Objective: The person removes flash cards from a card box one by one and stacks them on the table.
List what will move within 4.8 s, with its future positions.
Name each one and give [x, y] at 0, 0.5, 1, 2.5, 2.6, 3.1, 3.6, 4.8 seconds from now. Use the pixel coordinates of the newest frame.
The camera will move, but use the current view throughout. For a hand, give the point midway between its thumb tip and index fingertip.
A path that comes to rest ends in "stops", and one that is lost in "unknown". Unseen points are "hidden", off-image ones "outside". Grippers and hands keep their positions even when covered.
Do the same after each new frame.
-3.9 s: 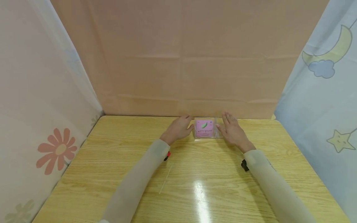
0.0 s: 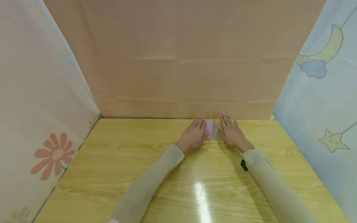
pink white gourd flash card: [208, 128] [208, 128] [208, 128] [204, 130] [204, 130] [204, 130] [204, 130] [200, 122]
left hand: [210, 127] [211, 128] [212, 130] [203, 125] [202, 126] [201, 126] [201, 126] [195, 118]

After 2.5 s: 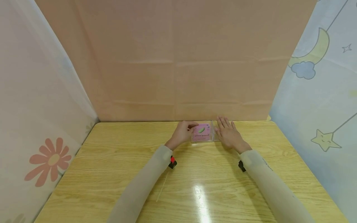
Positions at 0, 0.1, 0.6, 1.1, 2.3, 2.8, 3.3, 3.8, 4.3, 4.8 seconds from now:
pink white gourd flash card: [201, 132] [201, 132] [201, 132] [201, 131] [197, 124] [193, 124] [190, 125] [186, 127] [181, 128] [176, 131]
left hand: [200, 127] [199, 127] [198, 128] [198, 128] [192, 120] [187, 120] [184, 121] [179, 122] [175, 124] [169, 126]

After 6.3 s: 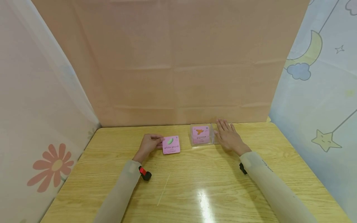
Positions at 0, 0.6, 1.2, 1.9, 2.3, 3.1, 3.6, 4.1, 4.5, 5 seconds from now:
left hand: [165, 140] [166, 141] [166, 142] [166, 142] [165, 142] [166, 141] [168, 139] [171, 137] [173, 134] [177, 132]

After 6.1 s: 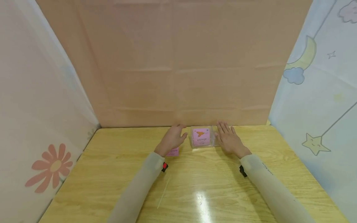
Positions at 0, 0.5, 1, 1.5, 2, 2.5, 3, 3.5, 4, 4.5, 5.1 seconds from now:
left hand: [189, 132] [195, 132] [199, 131] [203, 131] [203, 131] [203, 132] [203, 133] [204, 134] [203, 132] stops

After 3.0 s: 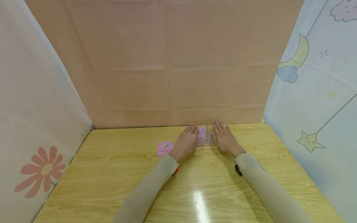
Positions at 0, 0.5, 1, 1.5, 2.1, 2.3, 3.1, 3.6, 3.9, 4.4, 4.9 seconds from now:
pink carrot flash card: [201, 135] [201, 135] [201, 135] [201, 135] [197, 133] [196, 132] [194, 133] [194, 132] [193, 132] stops
left hand: [200, 133] [200, 134] [200, 132] [199, 132] [197, 132] [197, 132] [194, 129] [193, 131] stops

